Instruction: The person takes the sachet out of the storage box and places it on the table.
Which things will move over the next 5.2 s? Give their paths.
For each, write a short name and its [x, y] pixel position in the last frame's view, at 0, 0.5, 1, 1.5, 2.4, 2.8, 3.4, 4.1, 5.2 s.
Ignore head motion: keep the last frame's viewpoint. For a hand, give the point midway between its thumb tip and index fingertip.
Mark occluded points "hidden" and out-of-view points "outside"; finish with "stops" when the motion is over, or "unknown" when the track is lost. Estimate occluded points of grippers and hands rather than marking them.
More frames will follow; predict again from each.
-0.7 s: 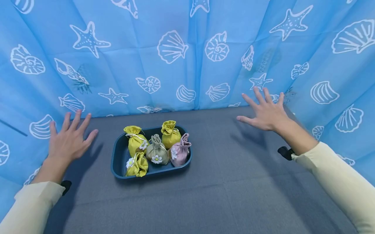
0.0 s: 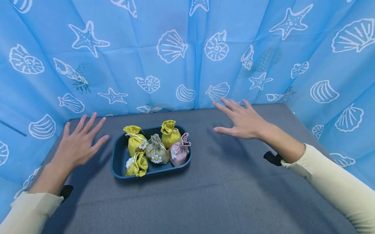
pink sachet: [179, 153] [179, 153] [179, 153] [179, 153] [179, 153] [178, 153] [180, 150] [199, 129] [233, 132]
left hand: [110, 128] [121, 140] unknown
right hand: [218, 116] [200, 129] [187, 139] [182, 143] [181, 142] [181, 142] [182, 136] [203, 113] [239, 117]

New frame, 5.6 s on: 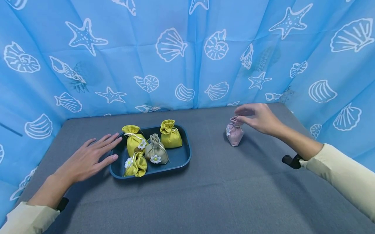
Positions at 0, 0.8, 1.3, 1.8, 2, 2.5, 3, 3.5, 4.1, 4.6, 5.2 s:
yellow sachet: [171, 136] [171, 136] [171, 136] [171, 136] [171, 136] [170, 137] [171, 133] [182, 124] [207, 121] [217, 125] [219, 128]
right hand: [239, 116] [197, 118] [178, 123] [169, 126] [168, 128] [167, 128] [169, 124] [183, 113] [211, 109] [221, 114] [223, 115]

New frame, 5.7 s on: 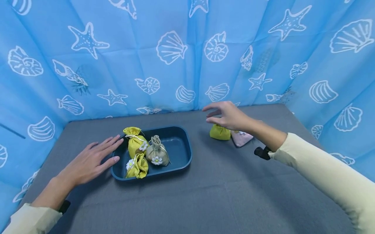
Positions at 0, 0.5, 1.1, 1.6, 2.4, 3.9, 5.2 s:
gray-green sachet: [157, 153] [157, 153] [157, 153] [157, 153] [157, 150] [200, 122] [198, 132]
right hand: [208, 117] [175, 131] [155, 143] [152, 146] [156, 143] [202, 112] [197, 118]

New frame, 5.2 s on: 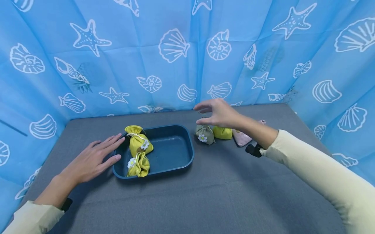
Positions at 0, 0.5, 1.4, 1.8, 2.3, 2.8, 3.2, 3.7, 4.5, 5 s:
yellow sachet: [139, 166] [139, 166] [139, 166] [139, 166] [137, 166] [136, 166] [138, 165] [148, 155] [188, 140] [214, 140]
right hand: [199, 117] [173, 132] [143, 162] [141, 168] [139, 168] [139, 163] [139, 162] [151, 147] [195, 128] [221, 128]

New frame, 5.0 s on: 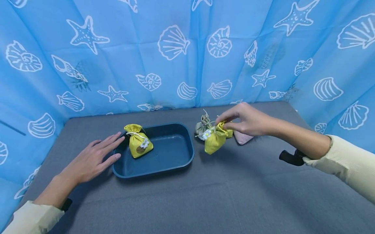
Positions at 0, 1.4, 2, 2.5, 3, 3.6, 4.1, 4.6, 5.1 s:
yellow sachet: [215, 139] [235, 138] stops
right hand: [222, 127] [198, 116] [164, 120] [147, 128] [138, 127] [133, 129] [135, 129] [137, 130] [139, 131]

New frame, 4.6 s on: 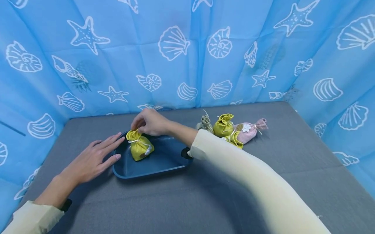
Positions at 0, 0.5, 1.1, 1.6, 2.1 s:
yellow sachet: [140, 146] [143, 145] [163, 133] [189, 133] [205, 138]
right hand: [138, 131] [139, 131] [162, 117] [191, 115] [208, 121]

